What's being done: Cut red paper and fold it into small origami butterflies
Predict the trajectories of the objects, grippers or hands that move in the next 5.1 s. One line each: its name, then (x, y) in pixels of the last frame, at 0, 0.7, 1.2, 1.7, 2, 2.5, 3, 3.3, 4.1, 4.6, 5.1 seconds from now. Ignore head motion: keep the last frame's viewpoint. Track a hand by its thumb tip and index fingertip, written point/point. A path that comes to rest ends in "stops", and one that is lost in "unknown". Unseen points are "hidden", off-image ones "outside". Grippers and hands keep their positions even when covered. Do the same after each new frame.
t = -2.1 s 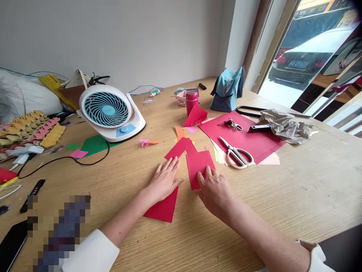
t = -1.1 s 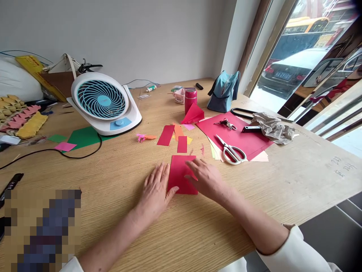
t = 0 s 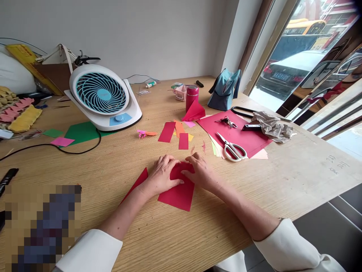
red rectangular paper sheet: (179, 186) (178, 178) (175, 163) (175, 171) (171, 161) (177, 164) (175, 168) (171, 158) (171, 158) (173, 161) (171, 166)
left hand: (182, 181)/(181, 165) (178, 166)/(175, 158) (164, 154)/(159, 152) (170, 162)/(171, 154) (164, 154)/(163, 149) (152, 145)/(163, 151) (172, 162)/(173, 157) (167, 155)/(167, 149) (163, 155)/(158, 140) (168, 159)/(169, 153) (161, 155)/(165, 154)
right hand: (184, 172)/(185, 164) (185, 164)/(186, 153) (187, 163)/(185, 154) (188, 167)/(185, 162) (195, 157)/(188, 157) (200, 160)/(192, 163) (197, 152)/(191, 148) (186, 162)/(186, 147) (193, 162)/(186, 157) (192, 164)/(194, 164) (189, 163)/(193, 166)

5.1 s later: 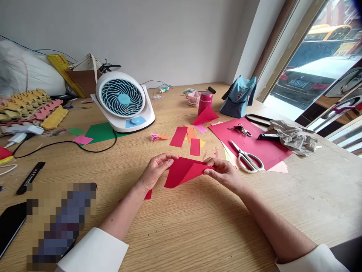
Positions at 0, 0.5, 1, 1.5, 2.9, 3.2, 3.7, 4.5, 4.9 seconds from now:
red rectangular paper sheet: (184, 172) (184, 180) (185, 179) (188, 173) (191, 177) (190, 176) (187, 174) (185, 177) (185, 179)
left hand: (174, 160)/(178, 158) (184, 164)/(188, 173) (185, 169)/(185, 175) (185, 169)/(184, 173) (190, 173)/(185, 180) (188, 172)/(184, 178) (185, 169)/(180, 175) (183, 168)/(180, 168) (183, 170)/(185, 170)
right hand: (203, 171)/(206, 174) (200, 176)/(205, 179) (201, 174)/(203, 176) (205, 169)/(207, 162) (211, 163)/(206, 161) (212, 162)/(205, 161) (209, 164)/(206, 166) (206, 165)/(206, 170) (205, 166)/(206, 171)

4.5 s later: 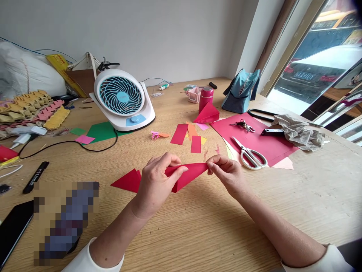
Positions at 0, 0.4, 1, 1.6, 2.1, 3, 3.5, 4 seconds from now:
red rectangular paper sheet: (186, 175) (185, 176) (186, 185) (187, 187) (186, 191) (184, 198) (186, 194) (182, 188)
left hand: (183, 166)/(180, 166) (183, 168)/(185, 168) (186, 173)/(187, 176) (187, 177)/(186, 182) (188, 181)/(189, 184) (188, 183)/(190, 185) (188, 181)/(190, 179) (190, 212)/(201, 198)
right hand: (207, 162)/(207, 167) (206, 164)/(207, 168) (201, 172)/(203, 177) (200, 175)/(202, 180) (196, 181)/(198, 184) (198, 185)/(195, 187) (199, 187)/(195, 192) (201, 190)/(196, 192)

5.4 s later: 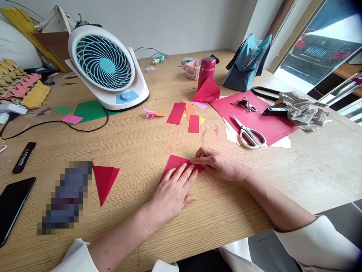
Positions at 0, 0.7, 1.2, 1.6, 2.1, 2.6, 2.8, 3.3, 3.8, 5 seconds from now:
red rectangular paper sheet: (179, 166) (178, 167) (177, 168) (179, 167) (179, 166) (180, 166) (181, 167) (180, 168) (184, 170) (185, 146)
left hand: (196, 195)/(197, 172) (198, 199)/(196, 172) (201, 204)/(197, 172) (200, 202)/(196, 172) (202, 213)/(194, 168) (202, 211)/(196, 171) (202, 211)/(196, 172) (194, 214)/(190, 175) (175, 191)/(171, 167) (177, 147)/(176, 148)
right hand: (203, 164)/(187, 163) (197, 167)/(189, 163) (203, 169)/(192, 162) (195, 198)/(187, 176) (191, 204)/(185, 177) (193, 202)/(196, 172) (202, 193)/(206, 168) (202, 192)/(199, 169) (203, 193)/(203, 172) (182, 153)/(184, 154)

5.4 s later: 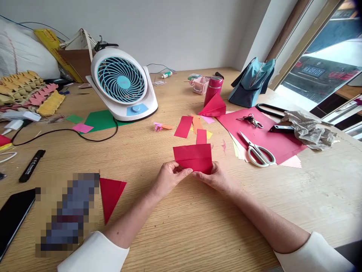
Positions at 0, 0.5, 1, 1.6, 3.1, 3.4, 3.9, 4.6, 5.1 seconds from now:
red rectangular paper sheet: (195, 159) (191, 153) (182, 151) (192, 164) (179, 158) (174, 153) (160, 141) (171, 146) (170, 146)
white-handled scissors: (256, 151) (256, 151) (256, 151) (256, 151) (251, 148) (226, 142) (204, 177) (203, 181) (202, 180)
left hand: (193, 169)/(192, 170) (180, 155)/(175, 163) (168, 147)/(164, 151) (181, 153)/(182, 160) (173, 153)/(177, 148) (172, 150)/(173, 144) (162, 145)/(154, 126) (172, 154)/(166, 130) (171, 156)/(174, 142)
right hand: (192, 173)/(193, 173) (193, 174)/(203, 176) (192, 182)/(197, 182) (197, 169)/(197, 173) (250, 147)/(257, 153) (227, 146)/(226, 149) (201, 183)/(202, 188) (197, 187)/(201, 193) (196, 186)/(201, 194)

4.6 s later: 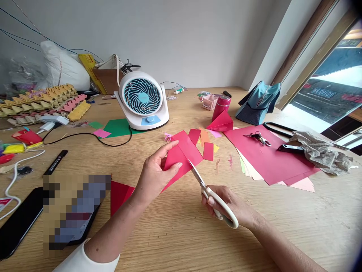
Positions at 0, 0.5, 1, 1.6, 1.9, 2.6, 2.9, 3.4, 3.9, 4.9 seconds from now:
red rectangular paper sheet: (181, 156) (181, 156) (181, 156) (181, 158) (181, 158) (183, 159) (183, 159) (181, 159) (181, 160) (184, 163)
left hand: (182, 163)/(178, 141) (181, 165)/(184, 153) (181, 167)/(184, 150) (182, 166)/(181, 145) (183, 167)/(181, 144) (183, 168)/(182, 145) (183, 168)/(182, 145) (183, 168)/(181, 145) (183, 167)/(181, 144) (187, 170)/(186, 146)

